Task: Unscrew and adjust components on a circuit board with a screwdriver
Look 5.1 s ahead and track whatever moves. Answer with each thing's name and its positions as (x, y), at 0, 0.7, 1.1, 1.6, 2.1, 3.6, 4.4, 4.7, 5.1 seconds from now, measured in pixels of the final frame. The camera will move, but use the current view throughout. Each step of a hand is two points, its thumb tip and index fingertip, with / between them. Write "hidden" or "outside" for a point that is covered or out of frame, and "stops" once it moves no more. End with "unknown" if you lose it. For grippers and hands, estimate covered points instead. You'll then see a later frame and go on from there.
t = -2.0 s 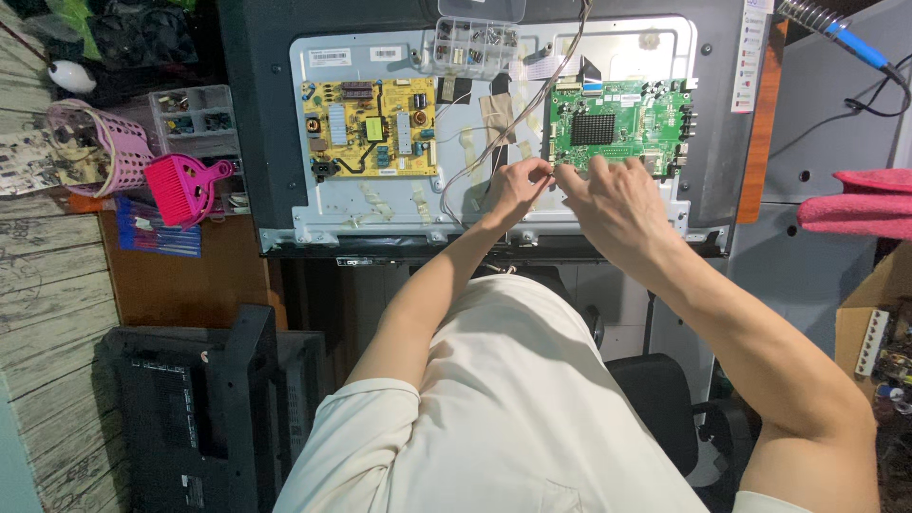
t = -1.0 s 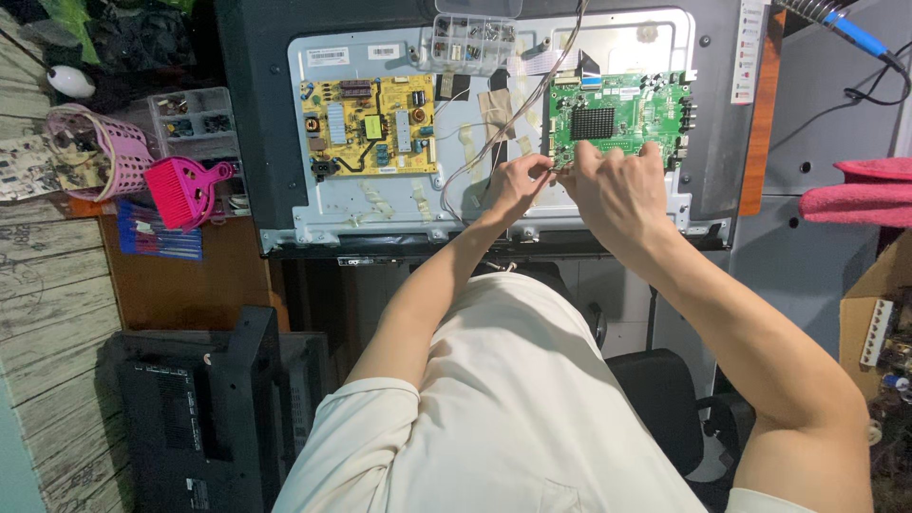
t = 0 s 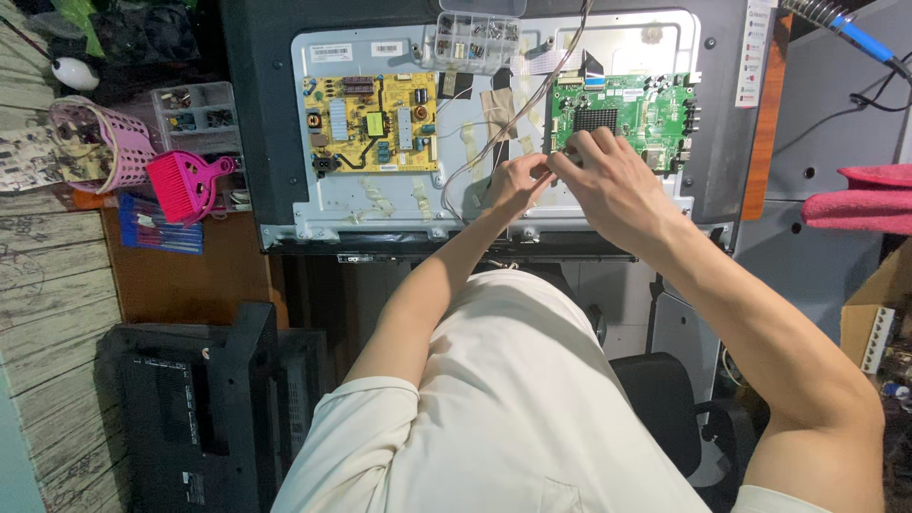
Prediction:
right hand: (591, 177)/(558, 167) (572, 181)/(554, 171) (577, 175)/(565, 166) (567, 180)/(570, 156) (587, 174)/(579, 169) (581, 182)/(566, 176) (567, 174)/(578, 164) (586, 186)/(565, 177) (569, 181)/(578, 170)

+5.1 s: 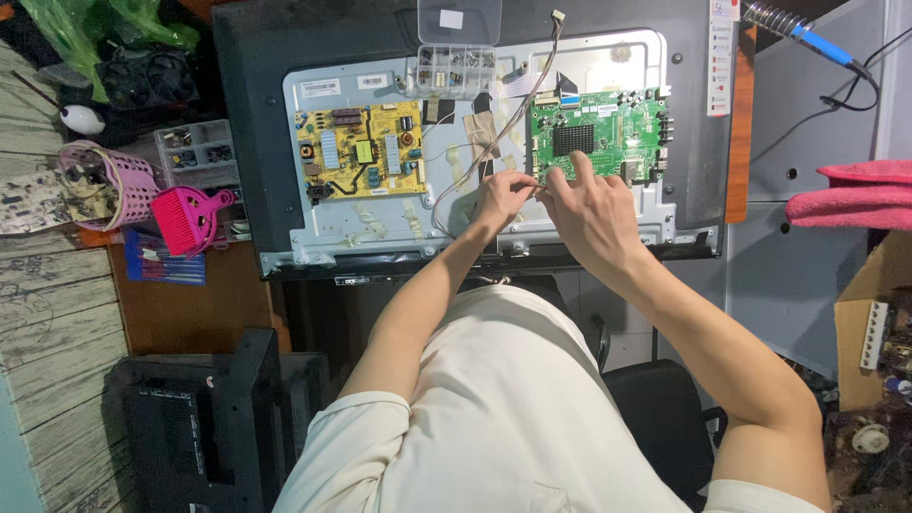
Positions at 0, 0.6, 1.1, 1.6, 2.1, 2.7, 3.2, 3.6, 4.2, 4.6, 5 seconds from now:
screwdriver with stars-and-stripes handle: hidden hidden hidden hidden hidden (557, 186) (548, 188) hidden hidden hidden (529, 186)
left hand: (534, 189)/(537, 185) (534, 189)/(536, 183) (532, 190)/(535, 181) (531, 187)/(534, 179) (530, 186)/(533, 180) (530, 185)/(535, 177) (531, 189)/(534, 179) (534, 189)/(538, 179) (531, 190)/(541, 181) (525, 202)/(533, 187) (517, 211)/(525, 193)
right hand: (549, 194)/(556, 183) (564, 200)/(554, 186) (560, 206)/(562, 182) (552, 214)/(546, 190) (547, 200)/(555, 193) (570, 198)/(573, 172) (548, 192)/(581, 189) (550, 204)/(559, 190) (525, 204)/(549, 198) (524, 193)/(534, 189) (526, 191)/(549, 180)

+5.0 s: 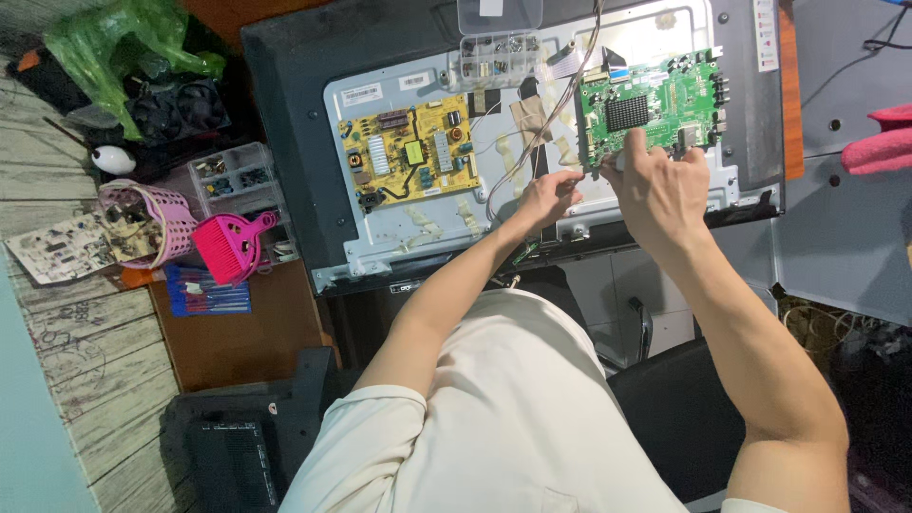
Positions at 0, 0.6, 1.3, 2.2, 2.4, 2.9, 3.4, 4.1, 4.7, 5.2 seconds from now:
screwdriver with stars-and-stripes handle: (610, 162) (615, 158) (628, 155) (621, 155) (615, 154) (618, 158) (616, 159) (636, 156) (656, 152) (671, 183)
left hand: (578, 195)/(582, 176) (558, 199)/(564, 183) (554, 192)/(558, 179) (573, 180)/(581, 164) (587, 173)/(595, 156) (593, 170)/(594, 163) stops
right hand: (605, 168)/(632, 153) (609, 161)/(638, 148) (617, 151)/(661, 151) (612, 159)/(640, 151) (630, 174)/(626, 147) (621, 169)/(632, 148) (626, 165)/(624, 151) (635, 164)/(624, 156) (669, 168)/(652, 159) (681, 199)/(690, 180)

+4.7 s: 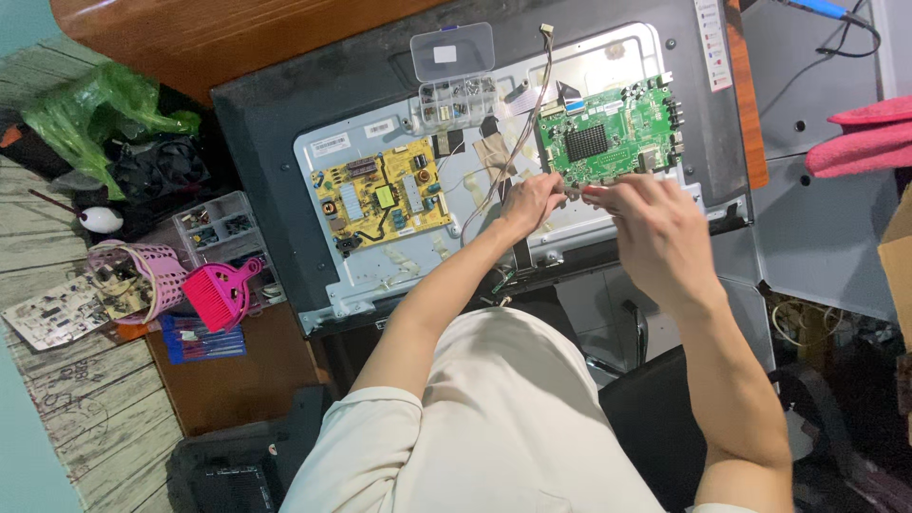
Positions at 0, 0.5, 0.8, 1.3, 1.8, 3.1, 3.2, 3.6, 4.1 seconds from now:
screwdriver with stars-and-stripes handle: (604, 200) (625, 223) (639, 234) (634, 232) (634, 224) (569, 217) (567, 212) (581, 197) (585, 190)
left hand: (562, 198)/(557, 191) (558, 195)/(557, 190) (561, 195)/(555, 188) (561, 196)/(554, 193) (552, 196)/(562, 189) (475, 93)/(467, 86) (482, 111)/(473, 109) (478, 123)/(473, 134) (477, 133)/(474, 144)
right hand: (618, 214)/(601, 207) (636, 238)/(641, 221) (652, 245)/(670, 233) (651, 245)/(671, 233) (650, 236)/(671, 227) (591, 227)/(608, 218) (589, 220)/(606, 211) (607, 204)/(622, 193) (612, 194)/(627, 181)

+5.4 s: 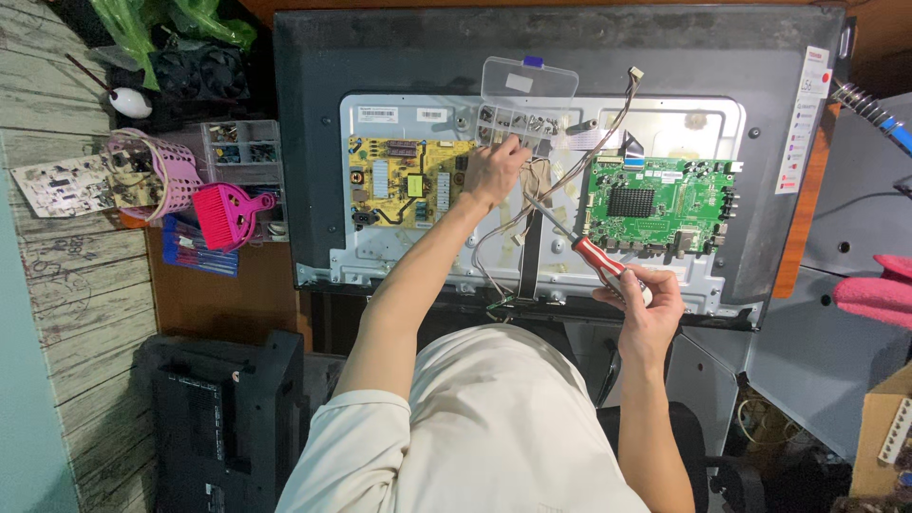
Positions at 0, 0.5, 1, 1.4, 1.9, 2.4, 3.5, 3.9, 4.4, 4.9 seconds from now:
screwdriver with stars-and-stripes handle: (593, 254) (590, 252) (586, 251) (587, 244) (592, 240) (579, 251) (548, 292) (547, 300) (560, 313) (552, 312)
left hand: (520, 157)/(519, 165) (522, 155)/(521, 164) (524, 154)/(522, 165) (533, 154)/(524, 162) (543, 158)/(555, 126) (494, 198)/(498, 196) (501, 239)/(503, 243) (498, 251)/(492, 272) (521, 265)/(524, 262) (497, 259)/(501, 272)
right hand: (628, 274)/(634, 274) (623, 272)/(627, 271) (619, 271)/(625, 272) (620, 265)/(626, 268) (629, 263)/(635, 265) (575, 281)/(586, 249) (543, 315)/(544, 292) (541, 323)/(542, 301) (554, 337)/(555, 314) (545, 326)/(543, 317)

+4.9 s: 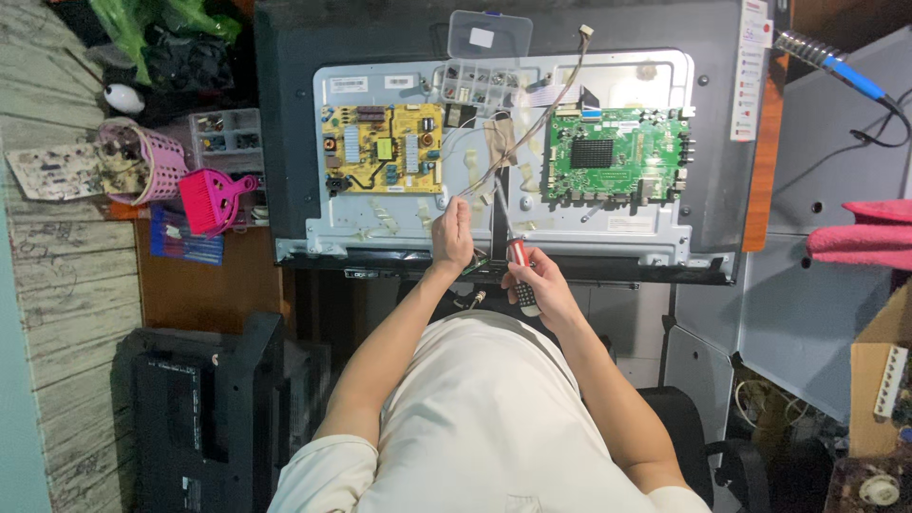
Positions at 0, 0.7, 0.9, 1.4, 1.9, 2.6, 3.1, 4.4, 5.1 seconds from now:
screwdriver with stars-and-stripes handle: (517, 252) (437, 240) (392, 244) (306, 242) (260, 222) (241, 198) (234, 217) (267, 210) (268, 186)
left hand: (461, 203)/(467, 220) (396, 221)/(405, 226) (355, 218)/(366, 232) (261, 217)/(275, 231) (216, 183)/(234, 208) (209, 148)/(216, 146) (233, 150)/(239, 144) (229, 145)/(234, 137) (209, 126)/(216, 129)
right hand: (510, 266)/(510, 259) (425, 260)/(426, 249) (382, 263)/(383, 253) (297, 260)/(300, 254) (252, 240)/(256, 234) (231, 215)/(237, 209) (223, 231)/(229, 229) (255, 223)/(261, 221) (258, 197)/(262, 195)

